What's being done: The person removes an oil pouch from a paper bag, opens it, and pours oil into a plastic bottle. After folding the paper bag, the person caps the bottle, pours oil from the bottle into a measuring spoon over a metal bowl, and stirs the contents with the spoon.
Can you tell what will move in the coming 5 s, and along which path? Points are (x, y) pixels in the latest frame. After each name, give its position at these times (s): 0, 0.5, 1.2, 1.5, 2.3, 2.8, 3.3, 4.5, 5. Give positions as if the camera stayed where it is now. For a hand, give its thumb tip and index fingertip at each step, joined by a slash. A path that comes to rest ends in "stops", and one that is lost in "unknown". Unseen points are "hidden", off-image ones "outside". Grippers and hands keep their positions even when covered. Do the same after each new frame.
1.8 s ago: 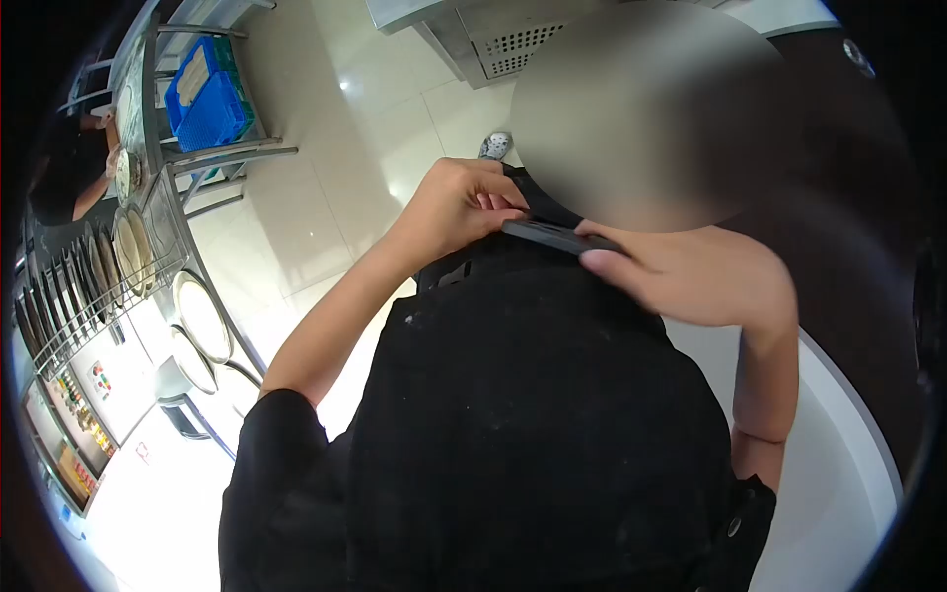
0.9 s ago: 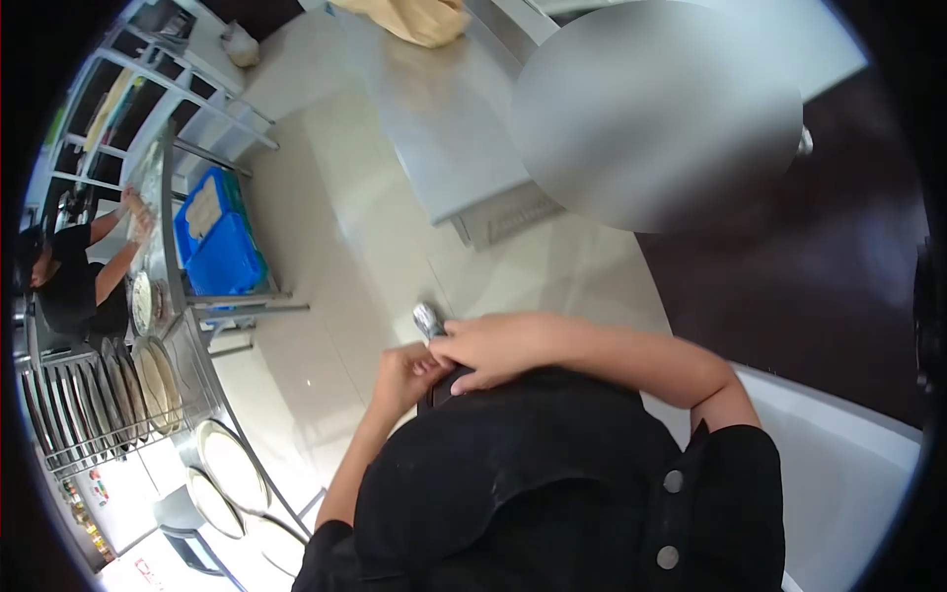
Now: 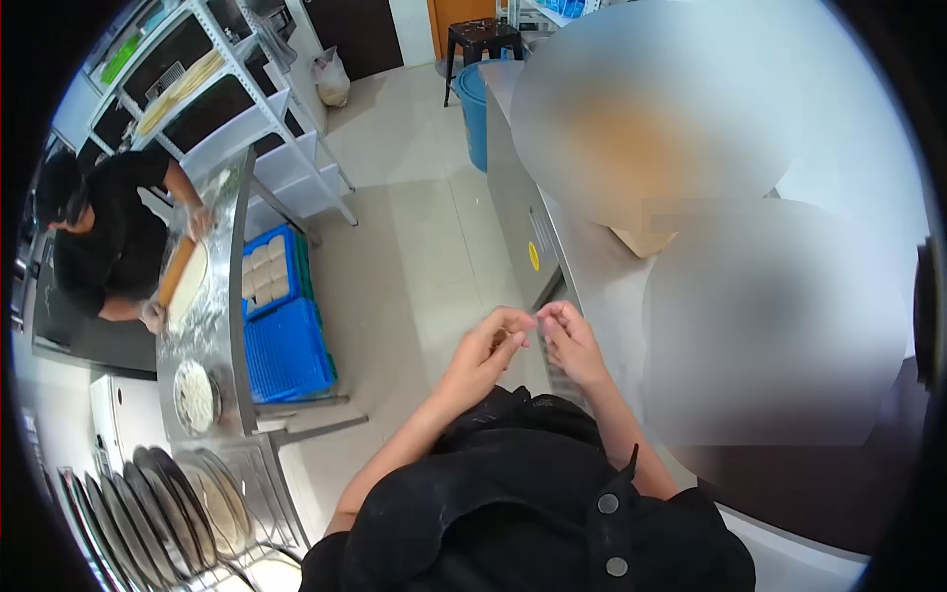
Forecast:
translucent plastic bottle: hidden (673, 89) (673, 89) (673, 89) (652, 51) (564, 49) (555, 53) (573, 96) (576, 92)
white bottle cap: hidden (649, 92) (649, 92) (649, 92) (654, 50) (577, 40) (566, 37) (589, 110) (582, 147)
left hand: (524, 333)/(529, 328) (400, 23)/(411, 39) outside outside (573, 6)/(581, 6) (560, 56)/(581, 46) (541, 46)/(568, 47) (565, 86)/(583, 77) (569, 83)/(591, 64)
right hand: (549, 322)/(539, 325) (610, 35)/(630, 29) outside outside (651, 43)/(658, 51) (577, 36)/(579, 38) (567, 32)/(573, 34) (580, 102)/(594, 105) (572, 142)/(596, 145)

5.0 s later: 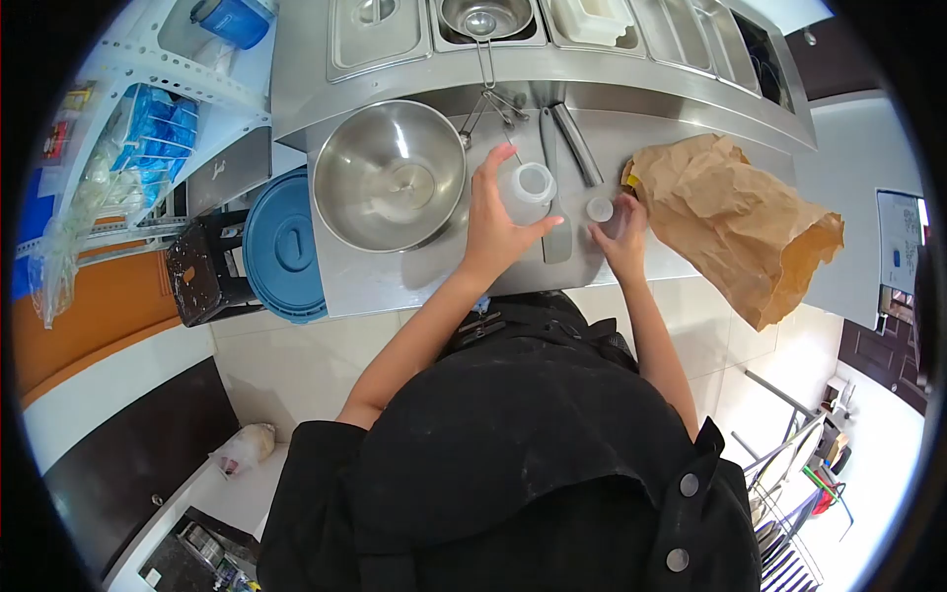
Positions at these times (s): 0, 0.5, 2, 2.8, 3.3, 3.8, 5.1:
brown paper bag: (735, 222) (735, 222) (684, 193) (785, 203) (731, 181) (746, 163) (762, 201)
yellow vegetable oil pouch: hidden hidden (699, 184) (777, 215) (853, 261) hidden (706, 220)
red pouch cap: hidden hidden hidden hidden (832, 241) (909, 232) (687, 194)
left hand: (552, 217)/(510, 148) (636, 272)/(674, 259) (648, 187)/(643, 184) (681, 168)/(678, 174) (648, 169)/(647, 173) (647, 145)/(647, 147) (698, 204)/(701, 202)
right hand: (597, 225)/(624, 197) (825, 300)/(815, 289) (653, 173)/(636, 166) (799, 192)/(783, 184) (879, 247)/(873, 249) unknown

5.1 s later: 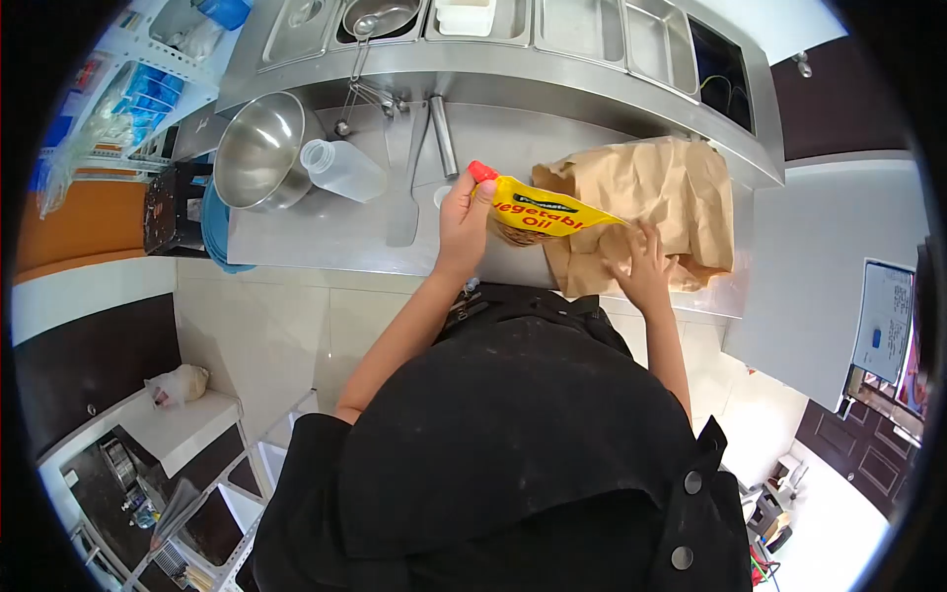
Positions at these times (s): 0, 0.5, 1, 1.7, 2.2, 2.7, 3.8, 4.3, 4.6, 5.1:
brown paper bag: (651, 207) (704, 219) stops
yellow vegetable oil pouch: (545, 215) (520, 213) (495, 226) (497, 219) (517, 218) (563, 185) (515, 204) (507, 219) stops
red pouch cap: (478, 170) (462, 168) (463, 181) (464, 177) (476, 167) (581, 160) hidden (577, 194) stops
left hand: (491, 181)/(503, 181) (471, 184)/(477, 172) (456, 184)/(452, 178) (434, 194)/(433, 185) (486, 181)/(499, 176) (575, 184)/(556, 167) (556, 174)/(555, 176) (554, 202)/(545, 199) (557, 204)/(548, 201) (559, 203)/(554, 199)
right hand: (606, 260)/(625, 231) (626, 182)/(629, 166) (471, 192)/(484, 189) (474, 184)/(491, 179) (475, 158)/(504, 154) (581, 140)/(590, 175) (575, 152)/(582, 171) (579, 193)/(587, 188) (595, 203)/(592, 191) (596, 198)/(591, 191)

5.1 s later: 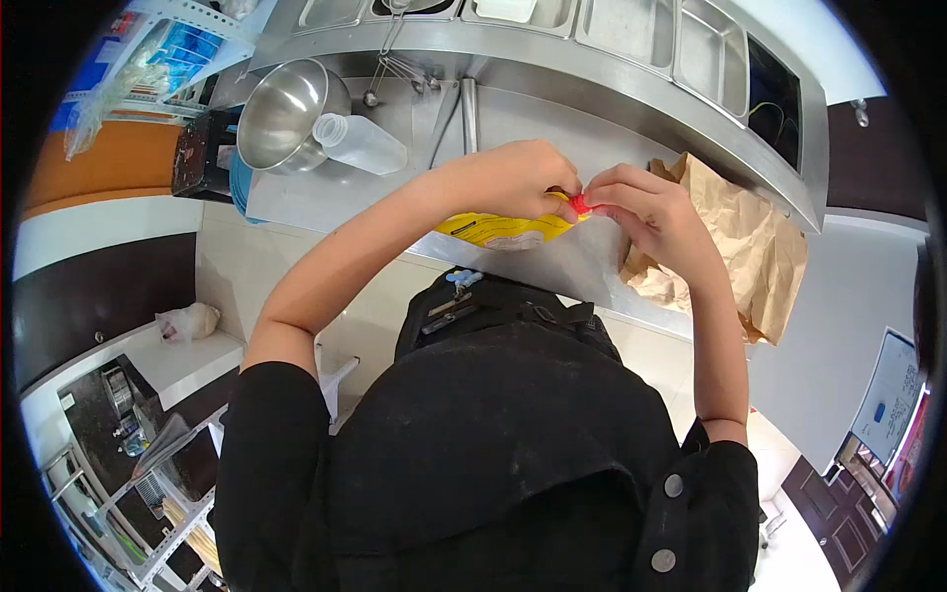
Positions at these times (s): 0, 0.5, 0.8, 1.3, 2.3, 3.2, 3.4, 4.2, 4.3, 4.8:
yellow vegetable oil pouch: (507, 228) (510, 228) (507, 228) (508, 231) (510, 226) (491, 232) (524, 212) (478, 187) (473, 181) (440, 185)
red pouch cap: (586, 203) (590, 202) (595, 200) (597, 203) (600, 170) hidden hidden hidden hidden hidden
left hand: (564, 212)/(560, 206) (566, 211)/(556, 207) (565, 213)/(555, 209) (567, 215)/(553, 209) (568, 213)/(551, 207) (519, 177)/(499, 178) (526, 143)/(509, 151) (409, 81)/(408, 93) (394, 60)/(403, 78) (315, 111)/(357, 83)
right hand: (604, 214)/(598, 206) (603, 211)/(600, 203) (595, 216)/(593, 205) (597, 216)/(593, 204) (598, 172)/(597, 168) (506, 261)/(533, 192) (490, 215)/(549, 161) (511, 130)/(477, 102) (512, 118)/(474, 81) (511, 170)/(478, 158)

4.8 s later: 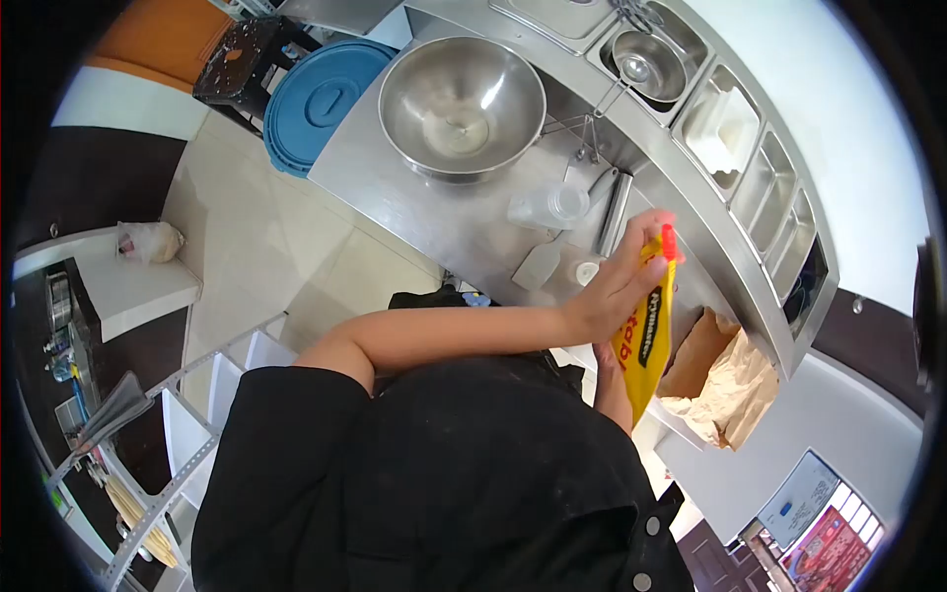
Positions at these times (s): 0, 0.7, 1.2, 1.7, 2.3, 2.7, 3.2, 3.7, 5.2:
yellow vegetable oil pouch: (647, 329) (621, 301) (644, 300) (650, 302) (660, 303) (664, 300) (672, 297) (669, 299) (669, 305)
left hand: (657, 249)/(676, 231) (577, 233)/(614, 232) (608, 246)/(625, 222) (603, 240)/(631, 225) (613, 241)/(634, 229) (616, 237)/(638, 227) (618, 236)/(639, 225) (613, 240)/(635, 233) (659, 264)/(686, 285)
right hand: (658, 306)/(635, 279) (661, 315)/(634, 301) (697, 327)/(673, 313) (711, 329)/(688, 312) (733, 331)/(710, 319) (744, 326)/(718, 317) (760, 325)/(734, 316) (762, 325)/(739, 317) (769, 319)/(752, 314)

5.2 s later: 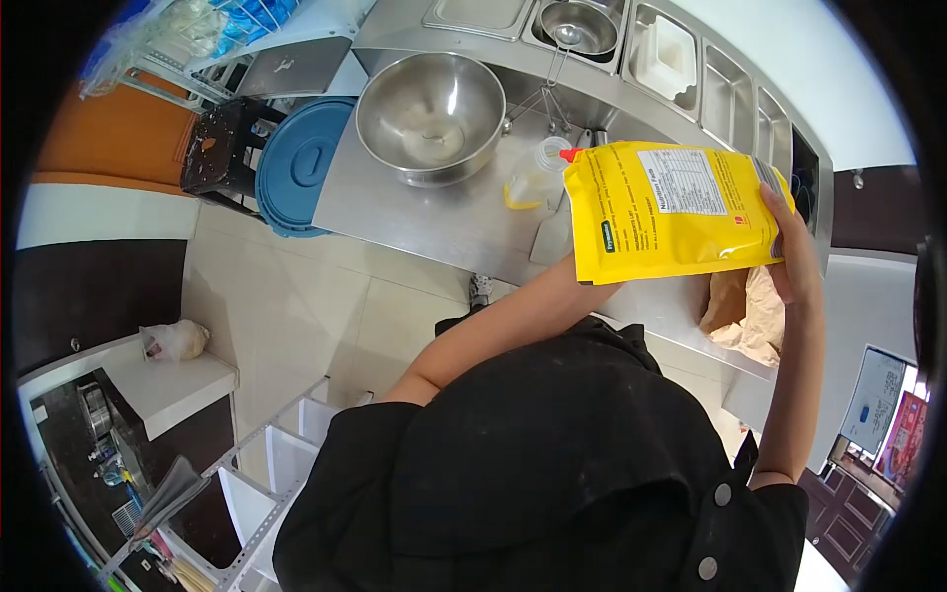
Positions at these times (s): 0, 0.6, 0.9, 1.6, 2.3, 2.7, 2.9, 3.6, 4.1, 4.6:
left hand: (648, 177)/(680, 187) (630, 165)/(666, 168) (622, 162)/(660, 163) (605, 163)/(644, 160) stops

